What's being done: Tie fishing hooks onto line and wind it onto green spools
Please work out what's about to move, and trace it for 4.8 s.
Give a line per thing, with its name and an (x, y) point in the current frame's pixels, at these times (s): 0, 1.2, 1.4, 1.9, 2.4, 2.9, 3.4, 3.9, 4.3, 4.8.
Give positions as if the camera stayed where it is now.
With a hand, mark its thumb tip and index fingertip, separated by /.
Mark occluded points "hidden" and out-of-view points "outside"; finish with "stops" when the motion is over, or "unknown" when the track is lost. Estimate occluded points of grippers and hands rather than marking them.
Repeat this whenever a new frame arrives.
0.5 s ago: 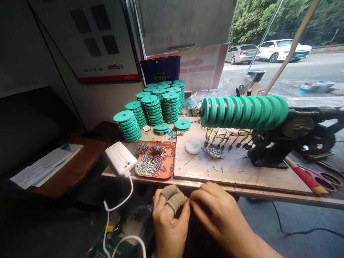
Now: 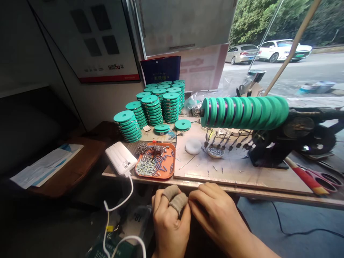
left hand: (183, 199)/(188, 199) (189, 199)/(192, 201) (189, 199)/(192, 201) (187, 201)/(187, 191) (174, 194)/(175, 201) (158, 173)/(159, 178) (167, 176)/(166, 175) (176, 194)/(168, 186) (177, 195)/(168, 186) (184, 199)/(180, 184)
right hand: (194, 197)/(191, 206) (199, 195)/(197, 204) (198, 194)/(197, 204) (198, 192)/(198, 201) (191, 196)/(190, 203) (194, 191)/(196, 199) (197, 194)/(199, 200) (196, 202)/(194, 208) (195, 202)/(193, 208) (191, 193)/(191, 202)

